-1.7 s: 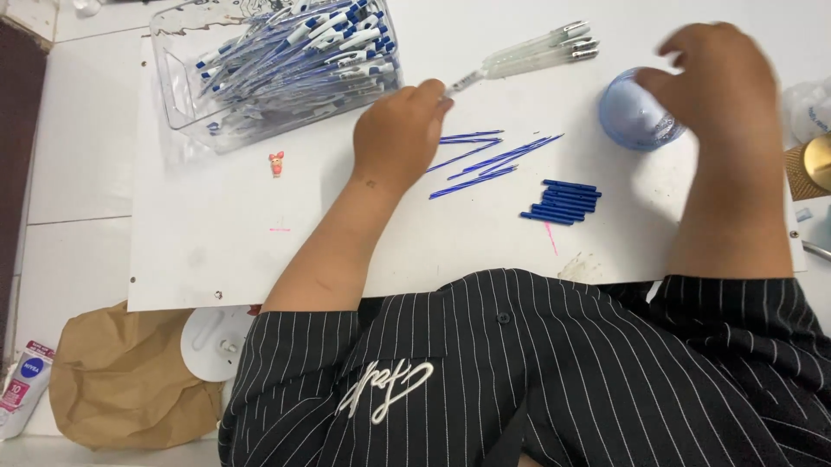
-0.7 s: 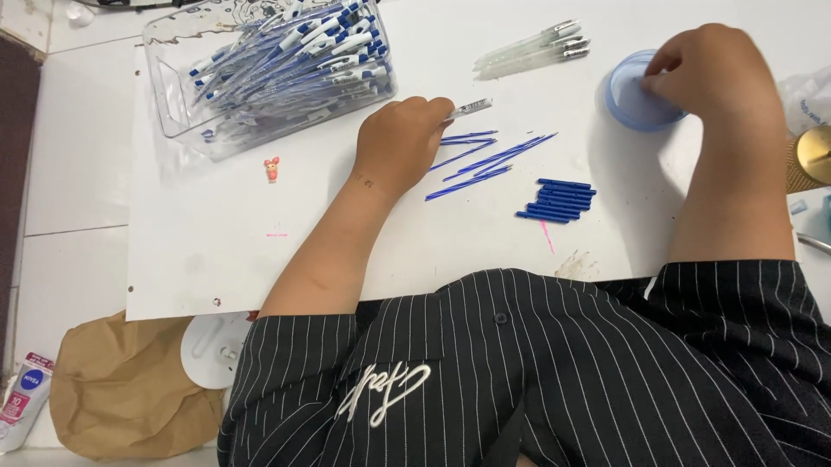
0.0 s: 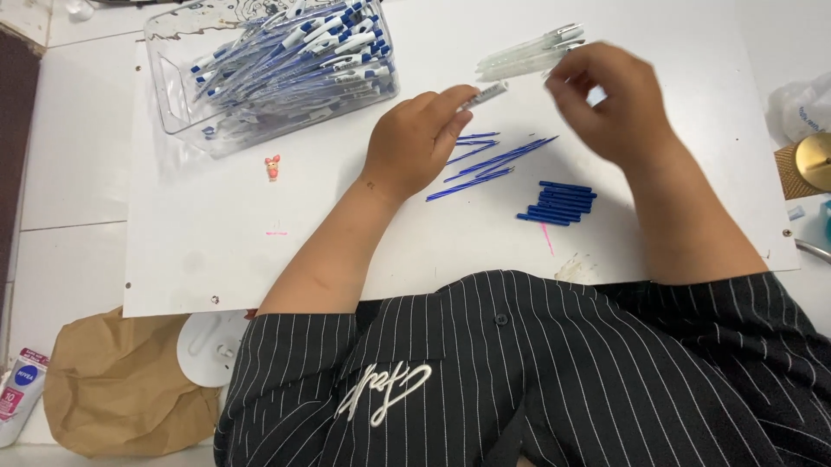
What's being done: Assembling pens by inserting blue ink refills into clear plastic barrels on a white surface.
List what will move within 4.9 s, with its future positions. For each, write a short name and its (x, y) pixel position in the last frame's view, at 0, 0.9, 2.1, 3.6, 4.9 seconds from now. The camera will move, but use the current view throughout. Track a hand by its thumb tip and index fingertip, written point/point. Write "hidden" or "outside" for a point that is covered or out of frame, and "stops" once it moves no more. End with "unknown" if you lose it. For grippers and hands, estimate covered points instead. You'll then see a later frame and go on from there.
clear pen barrel with white clip: (467, 104) (469, 105) (471, 115) (473, 123) (477, 128)
dark blue pen plunger: hidden hidden hidden (545, 142) (545, 106)
left hand: (466, 112)/(471, 88) (467, 112)/(472, 85) (475, 119)/(483, 111) (475, 124)/(474, 119) (477, 138)/(475, 113)
right hand: (552, 83)/(559, 76) (496, 148)/(490, 111) (602, 46)/(614, 36) (565, 153)/(562, 155) (528, 115)/(533, 97)

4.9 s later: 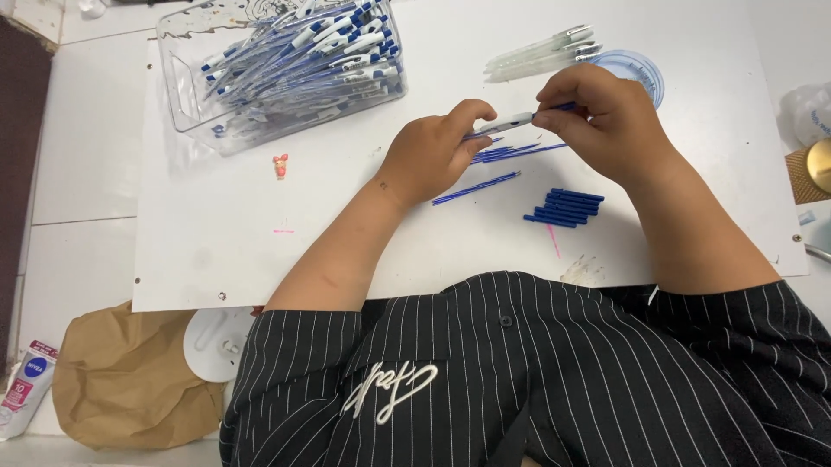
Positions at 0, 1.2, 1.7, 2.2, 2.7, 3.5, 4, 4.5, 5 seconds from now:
clear pen barrel with white clip: (488, 130) (438, 56) hidden hidden hidden hidden hidden hidden hidden
clear pen barrel with white clip: hidden hidden hidden (530, 96) (501, 121) (472, 109) (472, 105) (474, 110) (476, 112)
left hand: (488, 140)/(487, 115) (422, 69)/(426, 51) (322, 49)/(328, 28) (433, 75)/(440, 73) (496, 134)/(504, 95) (469, 117)/(467, 106) (466, 114)/(466, 102) (469, 119)/(468, 107) (471, 119)/(469, 110)
right hand: (539, 118)/(545, 100) (562, 79)/(573, 46) (581, 66)/(582, 32) (552, 90)/(550, 76) (510, 123)/(525, 96) (642, 97)/(634, 88) (648, 90)/(621, 88) (630, 114)/(614, 87) (628, 100)/(621, 86)

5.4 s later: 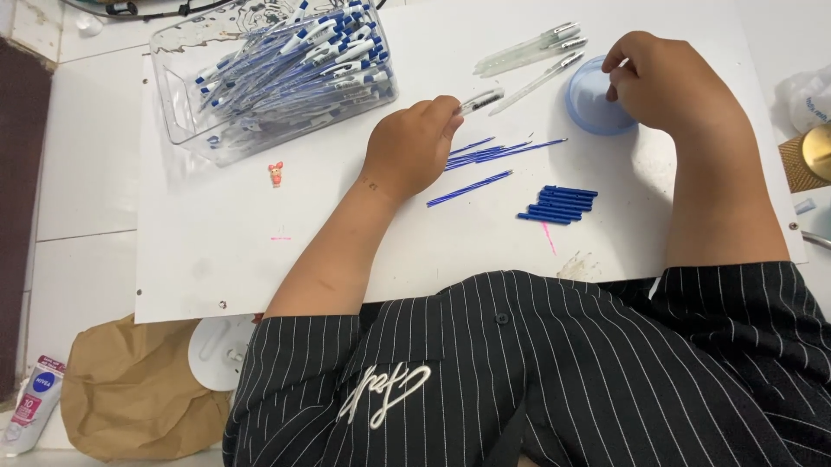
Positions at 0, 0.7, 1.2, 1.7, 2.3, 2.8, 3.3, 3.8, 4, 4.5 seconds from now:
clear pen barrel with white clip: (461, 109) (460, 104) (461, 110) (468, 110) (471, 109) (452, 93) (444, 83) (471, 109) (473, 110) (457, 97)
thin blue ink refill: hidden hidden hidden hidden hidden hidden (520, 94) (601, 46) (589, 52) hidden
left hand: (456, 115)/(452, 112) (452, 114)/(451, 110) (457, 117)/(453, 115) (463, 121)/(462, 107) (468, 118)/(466, 109) (449, 104)/(445, 95) (439, 96)/(439, 89) (468, 119)/(466, 110) (470, 119)/(468, 109) (454, 107)/(449, 99)
right hand: (637, 79)/(612, 68) (624, 74)/(606, 73) (615, 78)/(614, 69) (531, 102)/(531, 97) (523, 98)/(509, 69) (497, 149)/(496, 142) (537, 97)/(533, 92) (578, 62)/(594, 43) (564, 73)/(581, 49) (572, 185)/(565, 170)

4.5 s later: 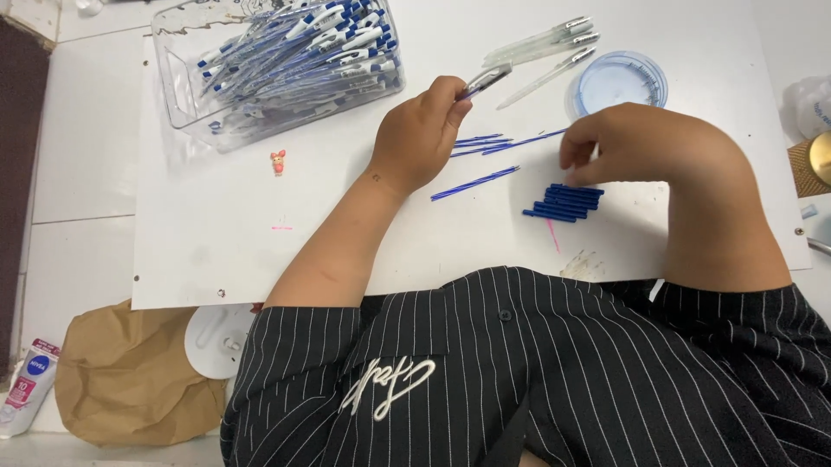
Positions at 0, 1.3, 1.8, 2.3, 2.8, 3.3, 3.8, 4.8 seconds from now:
clear pen barrel with white clip: (467, 91) (480, 106) (496, 118) (492, 105) (494, 113) (498, 113) (499, 114) hidden
clear pen barrel with white clip: (545, 79) (545, 79) (545, 79) (545, 79) (545, 79) (545, 79) (545, 79) (521, 95)
dark blue pen plunger: (578, 188) (560, 83) (553, 105) (543, 87) hidden hidden hidden hidden
left hand: (464, 101)/(459, 92) (478, 115)/(474, 104) (490, 129)/(489, 113) (485, 118)/(483, 100) (485, 123)/(483, 119) (486, 122)/(482, 120) (488, 122)/(487, 118) (433, 65)/(424, 50)
right hand: (579, 184)/(572, 168) (564, 90)/(563, 79) (538, 112)/(538, 99) (548, 86)/(556, 89) (544, 94)/(546, 95) (550, 79)/(550, 102) (552, 68)/(555, 110) (522, 95)/(523, 86)

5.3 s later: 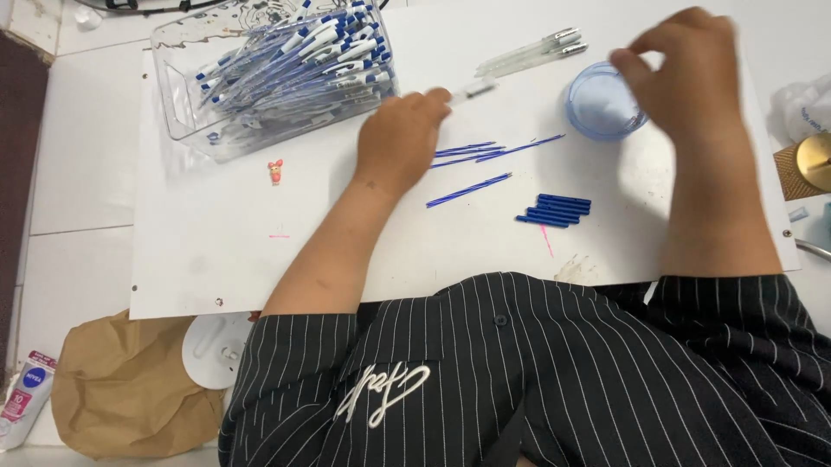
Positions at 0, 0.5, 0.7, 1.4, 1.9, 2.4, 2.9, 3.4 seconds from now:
clear pen barrel with white clip: (454, 97) (458, 106) (459, 104) (471, 109) (444, 75) (443, 81) (470, 103) (478, 102)
thin blue ink refill: (519, 148) (519, 148) (519, 148) (519, 148) (519, 148) (521, 146) (575, 54) (620, 42)
left hand: (441, 109)/(443, 104) (450, 116)/(450, 105) (449, 115)/(450, 108) (462, 118)/(467, 104) (441, 96)/(446, 90) (442, 96)/(440, 92) (462, 115)/(465, 99) (468, 114)/(472, 101)
right hand: (621, 57)/(633, 48) (634, 86)/(633, 74) (628, 79)/(626, 73) (539, 94)/(539, 93) (530, 106)/(531, 94) (535, 143)/(526, 145) (572, 73)/(565, 57) (608, 50)/(631, 34)

